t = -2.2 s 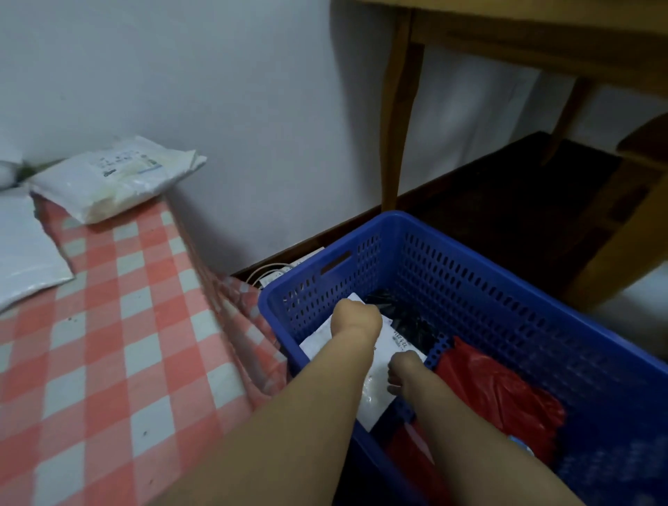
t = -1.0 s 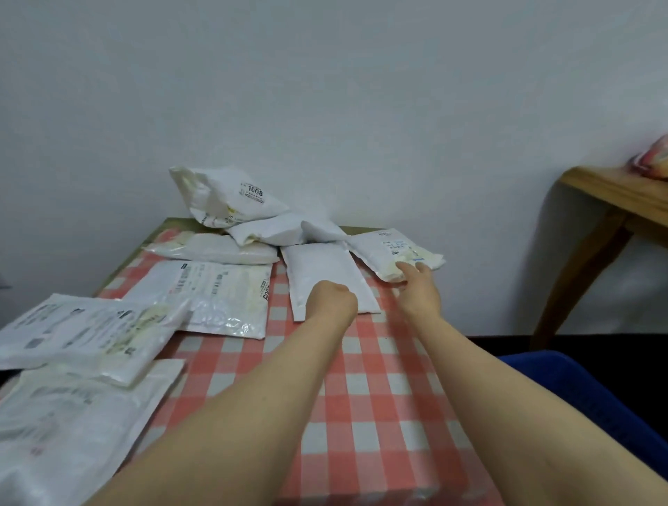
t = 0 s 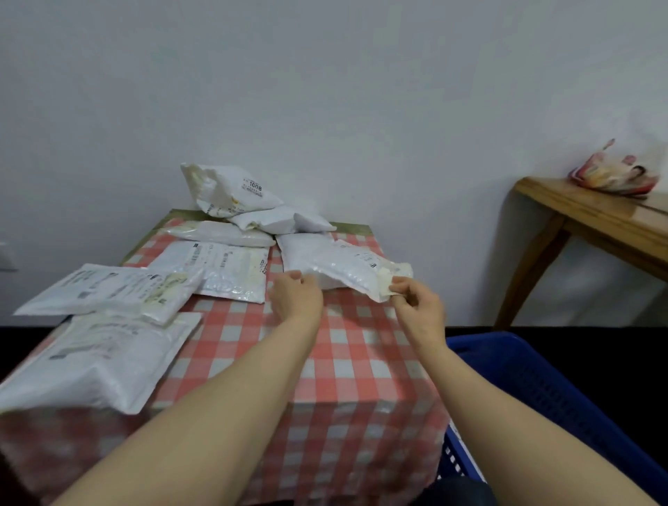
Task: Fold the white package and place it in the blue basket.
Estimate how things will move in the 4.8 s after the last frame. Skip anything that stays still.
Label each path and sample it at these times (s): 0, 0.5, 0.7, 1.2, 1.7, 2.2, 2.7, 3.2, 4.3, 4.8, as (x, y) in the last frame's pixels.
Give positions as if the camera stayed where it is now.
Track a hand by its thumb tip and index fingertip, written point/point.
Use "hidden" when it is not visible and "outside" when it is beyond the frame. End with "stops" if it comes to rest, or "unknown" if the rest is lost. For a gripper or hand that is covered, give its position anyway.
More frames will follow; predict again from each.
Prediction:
white padded mailer marked 2009: (360, 269) (321, 325) (323, 323) (318, 328) (308, 331) (311, 333) (314, 331) (325, 341) (329, 355) (327, 357)
left hand: (299, 277)/(300, 275) (315, 323)/(300, 288) (319, 334)/(303, 281) (320, 330)/(311, 304) (301, 345)/(296, 328) (300, 335)/(307, 307) (299, 336)/(308, 325) (313, 337)/(319, 314) (322, 359)/(320, 317) (319, 346)/(320, 337)
right hand: (397, 297)/(389, 291) (377, 313)/(365, 317) (346, 313)/(343, 296) (327, 322)/(328, 316) (311, 342)/(312, 326) (316, 337)/(317, 309) (330, 339)/(334, 332) (338, 330)/(327, 328) (337, 355)/(329, 325) (329, 355)/(322, 336)

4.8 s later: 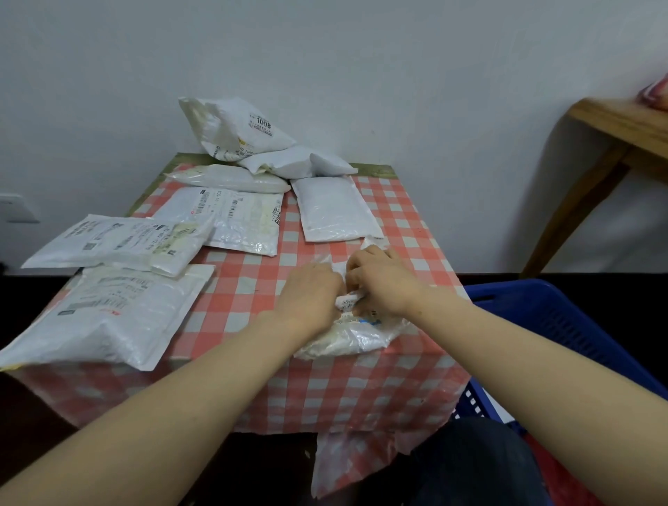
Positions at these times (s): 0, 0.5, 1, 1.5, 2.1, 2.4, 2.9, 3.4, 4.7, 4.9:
white padded mailer marked 2009: (348, 308) (336, 285) (337, 286) (337, 286) (330, 284) (332, 284) (336, 274) (337, 283) (344, 288) (343, 287)
left hand: (339, 298)/(340, 289) (325, 296)/(320, 287) (326, 293)/(330, 269) (328, 296)/(328, 276) (341, 317)/(325, 282) (340, 315)/(324, 283) (304, 261)/(317, 228) (329, 316)/(319, 274) (338, 268)/(332, 241) (338, 270)/(335, 244)
right hand: (350, 307)/(342, 288) (346, 292)/(343, 275) (345, 300)/(349, 294) (345, 302)/(345, 284) (342, 302)/(322, 268) (337, 306)/(329, 287) (317, 269)/(325, 250) (338, 310)/(340, 272) (346, 271)/(347, 246) (349, 270)/(347, 249)

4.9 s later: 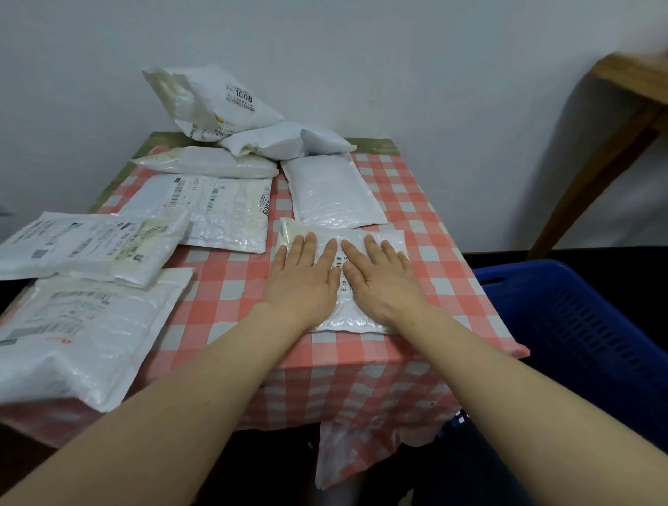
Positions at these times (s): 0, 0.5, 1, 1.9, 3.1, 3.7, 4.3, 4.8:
white padded mailer marked 2009: (341, 282) (341, 281) (340, 280) (342, 276) (341, 292) (343, 287) (343, 295) (337, 293)
left hand: (335, 263)/(331, 233) (338, 256)/(323, 223) (336, 255)/(321, 222) (329, 260)/(331, 221) (323, 251)/(318, 219) (324, 235)/(334, 230) (324, 266)/(322, 264) (324, 277)/(330, 240)
right hand: (347, 263)/(345, 238) (347, 245)/(347, 225) (344, 245)/(347, 223) (345, 262)/(350, 249) (356, 245)/(351, 242) (355, 229)/(354, 232) (342, 259)/(351, 253) (339, 267)/(347, 244)

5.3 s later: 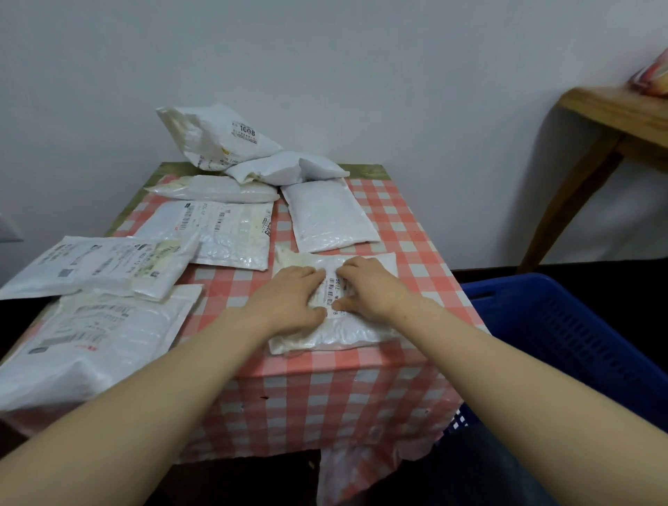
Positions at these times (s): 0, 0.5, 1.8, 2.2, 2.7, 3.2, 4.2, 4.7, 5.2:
white padded mailer marked 2009: (332, 300) (333, 301) (337, 304) (336, 300) (334, 305) (332, 305) (337, 301) (418, 304) (582, 348)
left hand: (330, 308)/(323, 265) (325, 293)/(319, 267) (330, 277)/(323, 254) (328, 271)/(316, 259) (327, 298)/(321, 265) (320, 274)/(309, 251) (315, 273)/(295, 244) (379, 230)/(389, 221) (587, 259)/(571, 244)
right hand: (329, 303)/(338, 276) (341, 284)/(336, 267) (340, 273)/(338, 256) (345, 266)/(345, 253) (340, 299)/(340, 269) (334, 271)/(333, 255) (348, 259)/(346, 241) (426, 251)/(439, 227) (595, 330)/(605, 330)

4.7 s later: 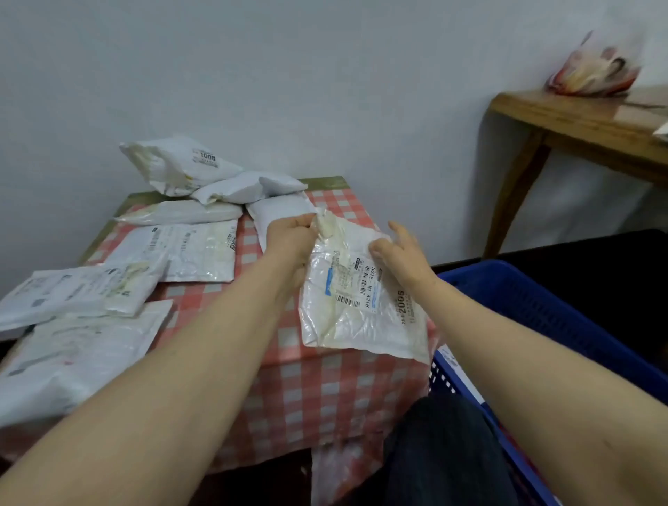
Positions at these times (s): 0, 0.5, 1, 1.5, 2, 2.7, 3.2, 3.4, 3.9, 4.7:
white padded mailer marked 2009: (358, 289) (514, 311) (526, 338) (460, 362) (452, 358) (466, 371) stops
puffy white mailer with barcode: (73, 355) (73, 355) (73, 355) (73, 355) (73, 355) (73, 355) (73, 355) (73, 355) (81, 373) (283, 304)
flat white mailer with QR code: (78, 292) (78, 292) (78, 292) (78, 292) (78, 292) (78, 292) (78, 292) (78, 292) (50, 303) (73, 301)
left hand: (323, 231)/(329, 222) (500, 236)/(489, 225) (510, 298)/(512, 293) (466, 321)/(462, 322) (459, 305)/(458, 305) (394, 228)/(393, 230) (200, 234)/(206, 229) (98, 265)/(105, 251) (65, 328)/(76, 291) (163, 276)/(161, 265)
right hand: (368, 245)/(382, 224) (520, 297)/(529, 295) (557, 349)/(545, 346) (477, 352)/(472, 348) (460, 348)/(460, 341) (426, 233)/(416, 230) (222, 245)/(223, 255) (171, 277)/(184, 280) (151, 325)/(163, 314) (324, 257)/(317, 257)

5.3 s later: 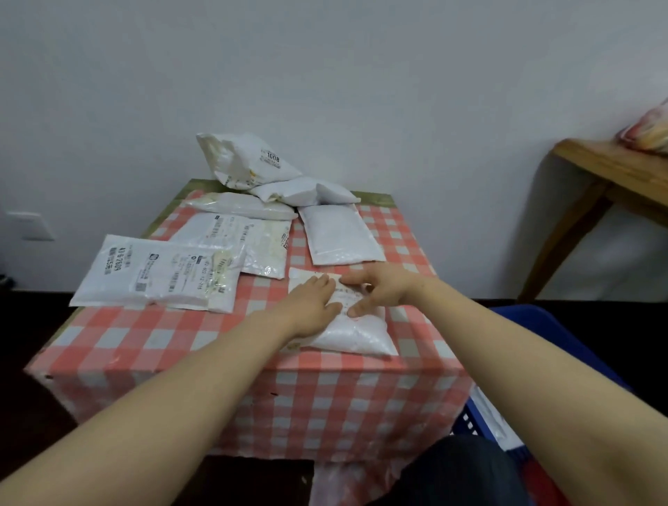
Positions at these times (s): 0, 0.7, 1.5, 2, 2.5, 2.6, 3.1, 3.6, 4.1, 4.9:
left hand: (340, 302)/(332, 278) (343, 323)/(333, 292) (330, 329)/(330, 292) (327, 320)/(327, 294) (326, 330)/(324, 311) (326, 331)/(324, 310) (326, 315)/(322, 292) (323, 309)/(322, 290) (334, 315)/(329, 290) (339, 308)/(329, 291)
right hand: (347, 314)/(340, 281) (341, 328)/(352, 299) (339, 335)/(340, 296) (338, 327)/(343, 296) (336, 336)/(344, 317) (338, 336)/(344, 316) (332, 316)/(348, 306) (328, 308)/(331, 289) (335, 321)/(348, 296) (344, 308)/(339, 275)

